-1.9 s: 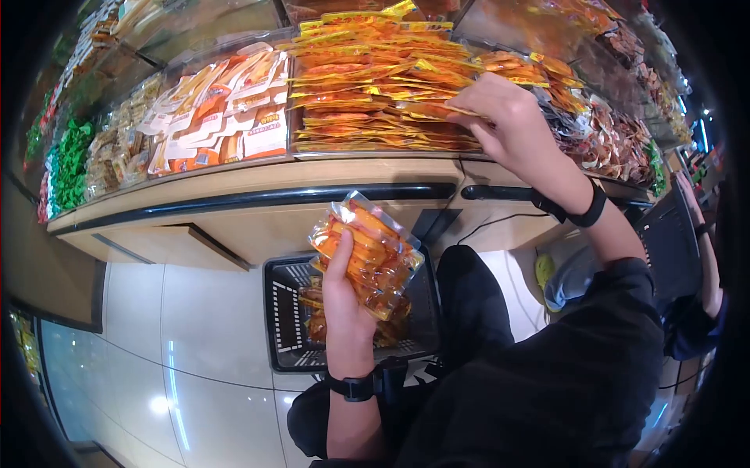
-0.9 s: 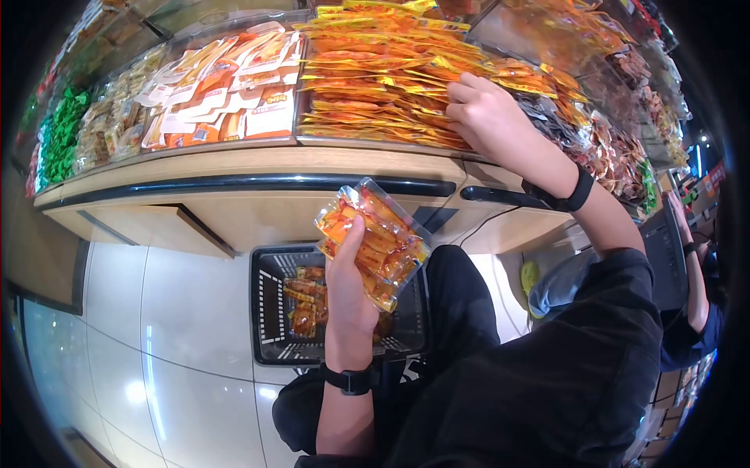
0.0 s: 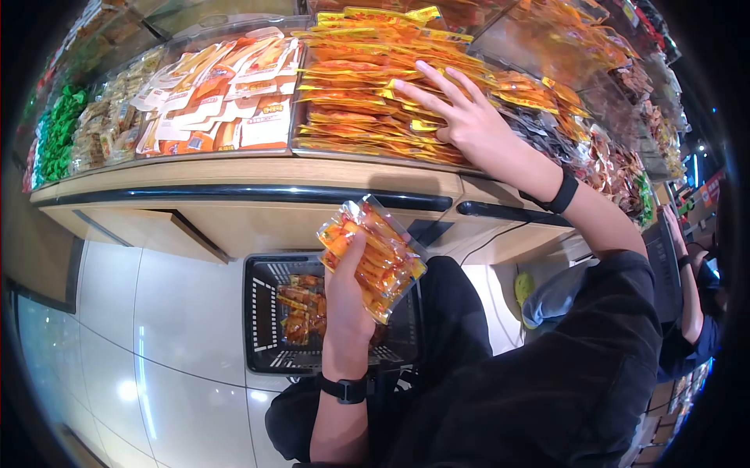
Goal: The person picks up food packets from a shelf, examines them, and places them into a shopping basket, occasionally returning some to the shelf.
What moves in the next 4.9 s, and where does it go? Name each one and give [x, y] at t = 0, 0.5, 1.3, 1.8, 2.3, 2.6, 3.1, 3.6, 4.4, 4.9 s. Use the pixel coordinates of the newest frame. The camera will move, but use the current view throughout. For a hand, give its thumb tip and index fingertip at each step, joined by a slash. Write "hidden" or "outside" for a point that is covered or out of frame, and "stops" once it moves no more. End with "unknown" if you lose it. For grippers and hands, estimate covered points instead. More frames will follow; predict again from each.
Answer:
orange snack packet with yellow header: hidden hidden hidden [357, 210] [353, 216] [328, 229] [281, 272] [314, 245] [328, 251] [355, 248]
bunch of orange snack packets: [373, 255] [381, 261] [359, 269] [325, 281] [325, 270] [308, 267] [256, 302] [292, 293] [290, 309] [310, 293]
left hand: [359, 233]/[373, 217] [371, 241]/[385, 218] [358, 246]/[356, 226] [328, 254]/[314, 220] [333, 253]/[310, 225] [327, 245]/[295, 223] [275, 274]/[241, 263] [294, 276]/[260, 273] [289, 301]/[259, 298] [315, 278]/[291, 268]
right hand: [451, 138]/[457, 140] [449, 176]/[452, 156] [392, 279]/[405, 261] [403, 215]/[411, 217] [397, 210]/[396, 177] [372, 229]/[365, 200] [306, 298]/[280, 263] [334, 238]/[307, 253] [345, 229]/[324, 246] [404, 230]/[350, 218]

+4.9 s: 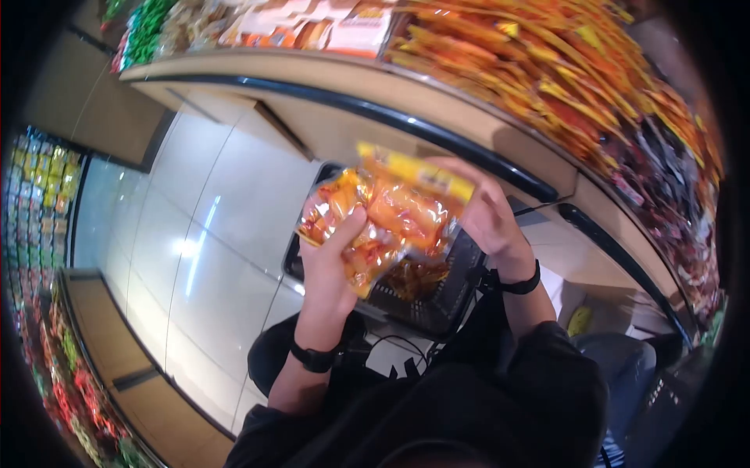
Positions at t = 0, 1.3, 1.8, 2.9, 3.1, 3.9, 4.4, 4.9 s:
orange snack packet with yellow header: [410, 201] [607, 51] [579, 28] hidden hidden hidden hidden hidden
orange snack packet with yellow header: hidden [279, 175] [285, 168] [312, 159] [309, 154] [363, 181] [391, 152] [372, 195]
bunch of orange snack packets: [349, 228] [269, 180] [275, 174] [282, 208] [276, 205] [342, 219] [339, 226] [339, 206]
left hand: [358, 215]/[343, 192] [256, 161]/[265, 146] [260, 155]/[268, 139] [280, 179]/[273, 145] [283, 184]/[268, 147] [345, 200]/[342, 145] [359, 206]/[351, 152] [336, 173]/[344, 143]
right hand: [475, 207]/[423, 162] [621, 84]/[622, 70] [607, 74]/[608, 66] [353, 131]/[350, 132] [347, 131]/[343, 125] [406, 212]/[363, 193] [404, 97]/[413, 131] [442, 174]/[406, 192]

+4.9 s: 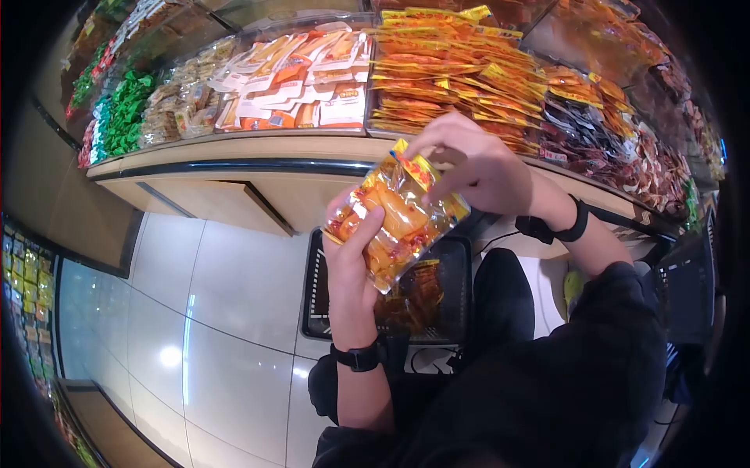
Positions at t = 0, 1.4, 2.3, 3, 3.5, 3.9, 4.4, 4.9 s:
orange snack packet with yellow header: [404, 211] [476, 77] [464, 69] hidden hidden hidden hidden hidden
orange snack packet with yellow header: hidden [380, 220] [381, 219] [399, 211] [416, 230] [355, 215] [350, 237] [371, 219]
bunch of orange snack packets: [375, 232] [364, 224] [367, 222] [381, 220] [380, 243] [343, 263] [366, 270] [399, 281]
left hand: [372, 206]/[364, 189] [363, 199]/[345, 192] [364, 197]/[352, 188] [385, 195]/[367, 174] [375, 204]/[365, 185] [296, 231]/[316, 213] [308, 235]/[357, 216] [353, 235]/[400, 222]
right hand: [444, 183]/[431, 196] [498, 96]/[500, 92] [486, 89]/[483, 83] [434, 201]/[440, 190] [451, 193]/[424, 166] [363, 190]/[356, 192] [371, 215]/[359, 210] [383, 202]/[370, 187]

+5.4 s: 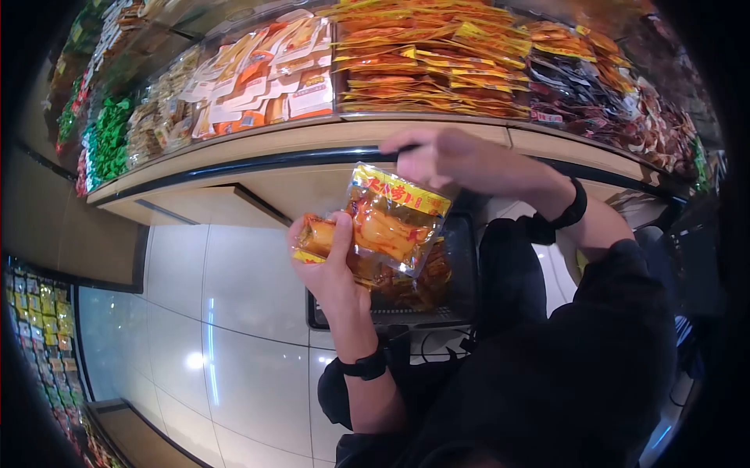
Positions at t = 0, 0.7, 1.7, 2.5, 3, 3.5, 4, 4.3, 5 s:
orange snack packet with yellow header: [395, 219] [469, 98] [423, 99] [434, 89] [430, 85] [418, 64] [411, 58] hidden hidden
bunch of orange snack packets: [334, 246] [343, 238] [336, 237] [335, 236] [329, 239] [327, 239] [327, 233] [326, 231] [357, 246]
left hand: [344, 218]/[314, 211] [337, 205]/[322, 199] [327, 204]/[313, 197] [323, 205]/[311, 197] [315, 208]/[305, 198] [310, 206]/[298, 199] [308, 201]/[300, 194] [302, 209]/[303, 194] [348, 245]/[352, 249]
right hand: [409, 185]/[392, 175] [501, 118]/[487, 102] [457, 116]/[458, 111] [462, 99]/[457, 89] [456, 101]/[444, 87] [451, 85]/[439, 76] [432, 76]/[435, 78] [435, 80]/[437, 81] [376, 257]/[380, 253]

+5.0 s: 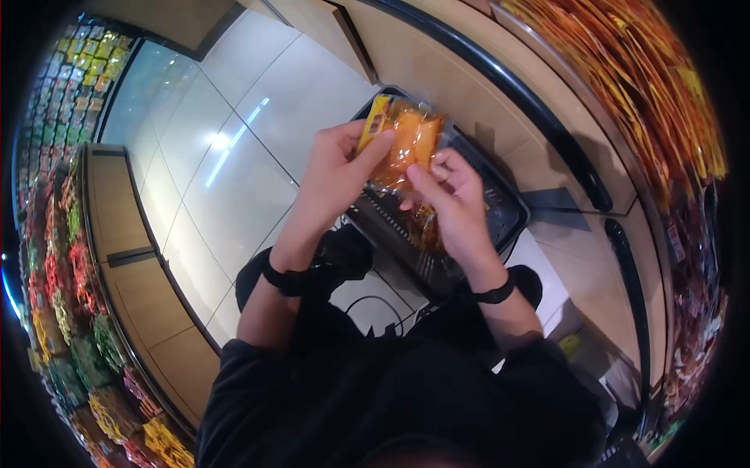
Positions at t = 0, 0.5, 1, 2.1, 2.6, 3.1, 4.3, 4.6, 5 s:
bunch of orange snack packets: [402, 143] [422, 165] [417, 185] [310, 113] [317, 124] [321, 128] [291, 84] [229, 116] [267, 189]
left hand: [392, 133]/[396, 141] [421, 133]/[409, 141] [429, 145]/[417, 160] [304, 114]/[300, 113] [312, 128]/[309, 129] [318, 131]/[314, 132] [282, 87]/[284, 91] [197, 82]/[221, 91] [218, 126]/[252, 157]
right hand: [412, 170]/[420, 170] [484, 160]/[458, 155] [452, 210]/[452, 209] [547, 280]/[553, 276] [499, 305]/[506, 294] [506, 429]/[507, 428] [407, 168]/[415, 141] [371, 173]/[363, 137] [313, 195]/[301, 170]

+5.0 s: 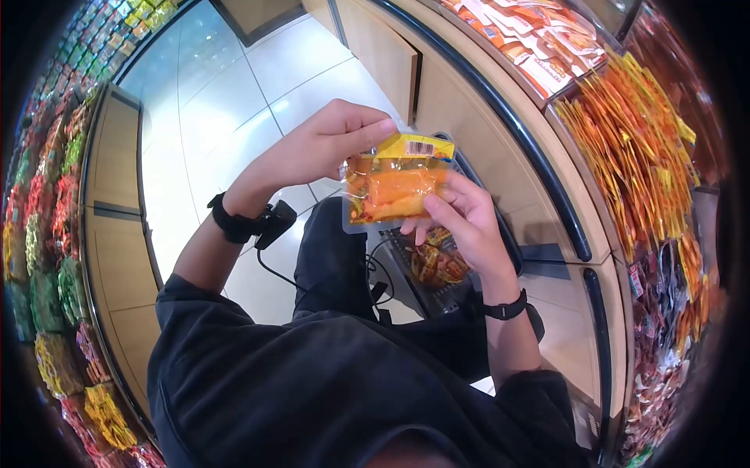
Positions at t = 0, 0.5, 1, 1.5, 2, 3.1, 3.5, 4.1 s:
bunch of orange snack packets: [396, 181] [426, 181] [456, 162] [471, 194] [621, 127] [611, 118] [617, 127] [617, 131]
left hand: [398, 121]/[389, 154] [414, 172]/[429, 137] [447, 176]/[452, 156] [471, 186]/[501, 165] [589, 85]/[610, 97] [586, 112]/[599, 121] [594, 119]/[611, 131] [599, 125]/[612, 132]
right hand: [430, 197]/[415, 178] [447, 195]/[436, 191] [474, 184]/[483, 169] [482, 197]/[485, 190] [492, 177]/[517, 161] [474, 189]/[489, 171] [472, 195]/[485, 176] [459, 201]/[466, 186]

